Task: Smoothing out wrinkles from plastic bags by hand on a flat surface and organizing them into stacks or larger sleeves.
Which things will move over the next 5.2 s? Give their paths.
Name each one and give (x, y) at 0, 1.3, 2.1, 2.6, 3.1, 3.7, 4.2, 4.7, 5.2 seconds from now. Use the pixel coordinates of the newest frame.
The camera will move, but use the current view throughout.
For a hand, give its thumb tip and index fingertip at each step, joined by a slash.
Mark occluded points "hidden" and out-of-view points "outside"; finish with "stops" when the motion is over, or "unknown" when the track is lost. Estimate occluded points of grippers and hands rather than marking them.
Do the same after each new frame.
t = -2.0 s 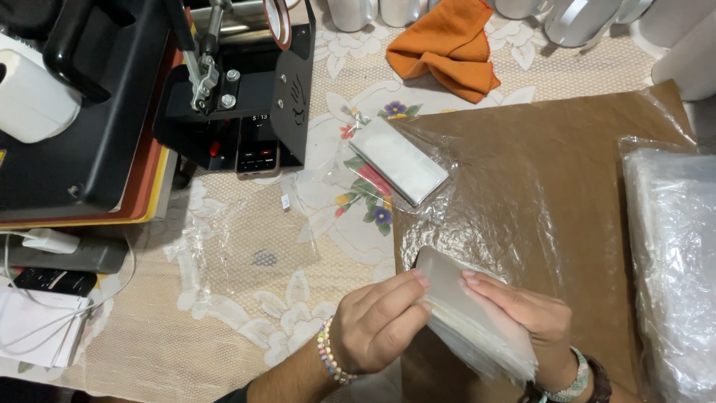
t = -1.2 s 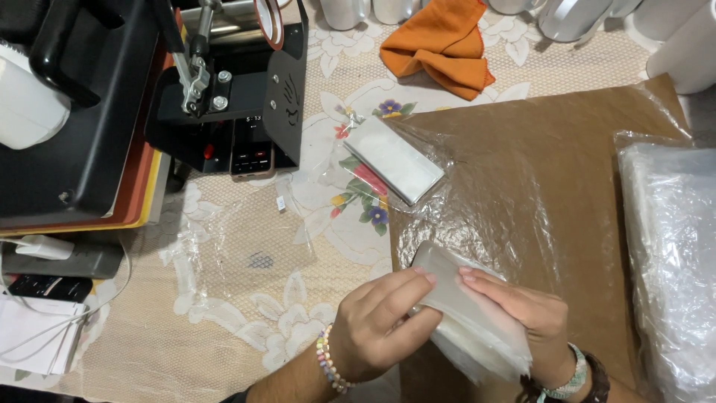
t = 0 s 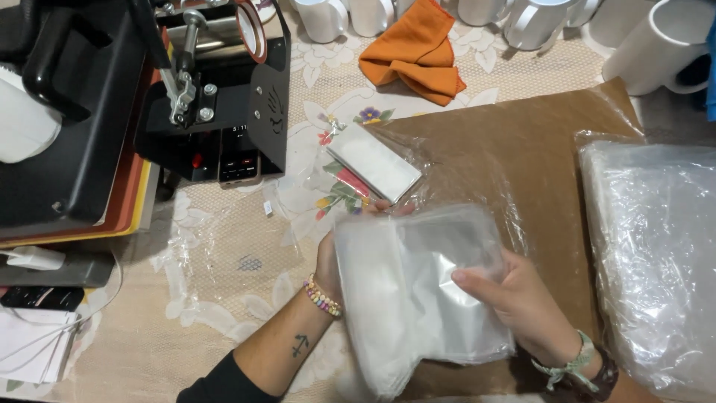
single clear plastic bag: hidden hidden (467, 277) (473, 261) (480, 269) (472, 274) (418, 287) hidden hidden
left hand: (353, 223)/(397, 209) (422, 322)/(416, 278) (428, 254)/(429, 226) (436, 255)/(414, 240) (471, 304)/(462, 259) (398, 254)/(412, 243) (361, 296)/(343, 252) (418, 321)/(411, 302) (415, 321)/(416, 297)
right hand: (455, 277)/(455, 264) (445, 299)/(458, 265) (467, 286)/(528, 218) (493, 274)/(489, 243) (479, 306)/(481, 271) (509, 294)/(502, 303) (476, 282)/(491, 294) (475, 285)/(492, 291) (406, 233)/(407, 211)

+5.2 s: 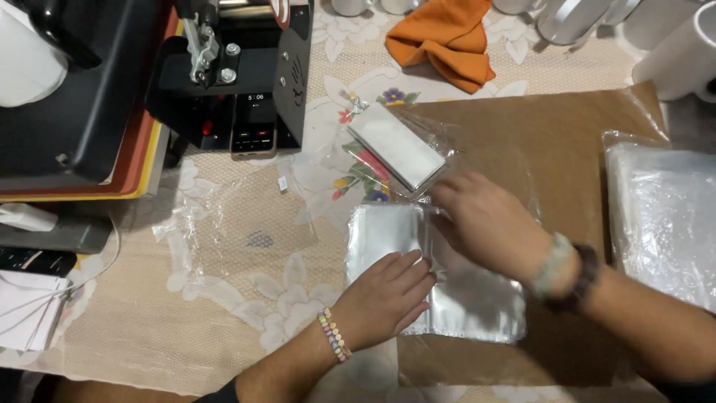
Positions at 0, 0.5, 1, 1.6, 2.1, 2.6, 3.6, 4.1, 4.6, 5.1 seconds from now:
narrow folded bundle of clear plastic bags: (396, 147) (378, 136) (389, 152) (399, 218) (419, 239) (411, 241) (395, 250) (399, 252) (389, 266) (399, 267)
left hand: (428, 302)/(431, 279) (425, 302)/(428, 277) (355, 183)/(343, 169) (429, 195)/(421, 193) (409, 221)/(416, 207) (372, 221)/(396, 217) (391, 251)/(391, 227) (394, 252)/(393, 230) (388, 235)/(414, 226) (420, 256)/(427, 235)
right hand: (427, 214)/(429, 193) (378, 171)/(415, 133) (403, 167)/(416, 155) (414, 259)/(411, 213) (431, 252)/(448, 197) (451, 236)/(454, 192) (429, 255)/(437, 213) (439, 251)/(452, 199) (402, 303)/(406, 242) (413, 299)/(423, 234)

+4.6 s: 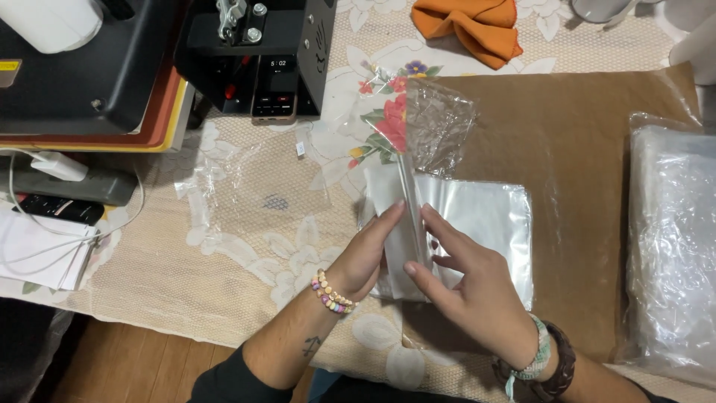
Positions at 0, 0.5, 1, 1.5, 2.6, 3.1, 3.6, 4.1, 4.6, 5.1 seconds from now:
narrow folded bundle of clear plastic bags: (403, 229) (410, 233) (423, 224) (420, 224) (432, 232) (436, 239) (430, 230) (435, 239) (444, 238) (442, 237)
left hand: (403, 204)/(429, 199) (433, 224)/(441, 208) (421, 222)/(409, 197) (412, 221)/(406, 191) (411, 224)/(406, 224) (424, 230)/(426, 211) (399, 221)/(401, 199) (399, 232)/(401, 211) stops
right hand: (412, 269)/(420, 212) (423, 267)/(437, 206) (458, 228)/(458, 202) (469, 216)/(462, 194) (460, 248)/(447, 218) (451, 232)/(434, 215) (479, 226)/(474, 224) (492, 233)/(488, 249) (492, 232)/(524, 259) (491, 229)/(521, 257)

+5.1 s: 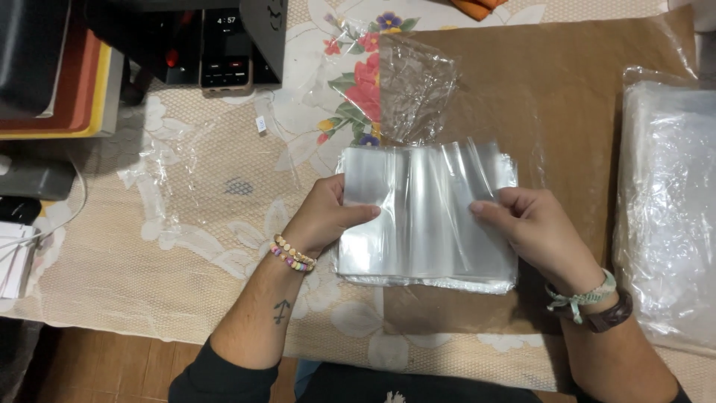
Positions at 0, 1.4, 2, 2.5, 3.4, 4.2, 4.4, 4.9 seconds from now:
narrow folded bundle of clear plastic bags: (423, 213) (417, 206) (377, 50) (373, 61) stops
left hand: (380, 211)/(379, 193) (409, 210)/(389, 156) (416, 104)/(404, 42) (474, 274)/(470, 193) (471, 210)/(479, 158) (458, 179)/(463, 182) (464, 188)/(466, 187) (466, 193)/(457, 190)
right hand: (475, 203)/(507, 232) (465, 184)/(425, 204) (531, 254)/(524, 222) (479, 254)/(504, 189) (471, 239)/(486, 180) (512, 199)/(523, 167) (501, 196)/(516, 164) (493, 201)/(512, 175)

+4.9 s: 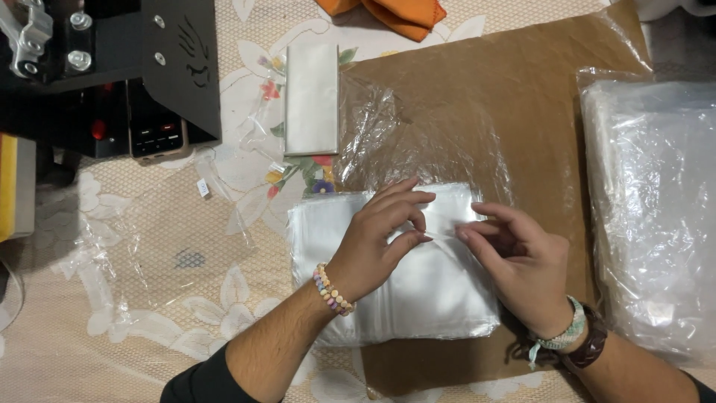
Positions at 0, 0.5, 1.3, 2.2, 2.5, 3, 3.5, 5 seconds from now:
left hand: (429, 232)/(420, 231) (425, 230)/(431, 214) (423, 232)/(421, 239) (420, 233)/(420, 223) (416, 222)/(425, 226) (411, 226)/(418, 234) (416, 225)/(419, 233) (421, 227)/(427, 230)
right hand: (459, 238)/(474, 208) (466, 236)/(473, 203) (447, 237)/(464, 196) (444, 209)/(447, 210) (456, 216)/(462, 191) (451, 212)/(459, 206) (452, 215)/(459, 213) (449, 228)/(454, 212)

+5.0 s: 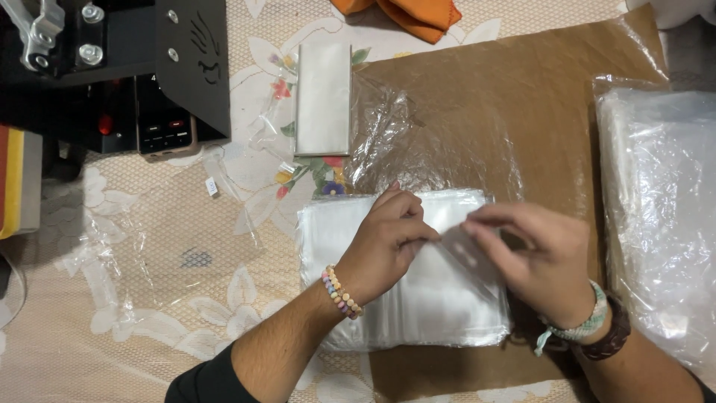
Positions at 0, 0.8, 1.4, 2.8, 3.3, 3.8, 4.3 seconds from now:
right hand: (462, 236)/(468, 220) (453, 224)/(464, 196) (454, 232)/(458, 226) (463, 208)/(464, 201) (454, 228)/(458, 223) (462, 220)/(468, 187) (469, 210)/(466, 204)

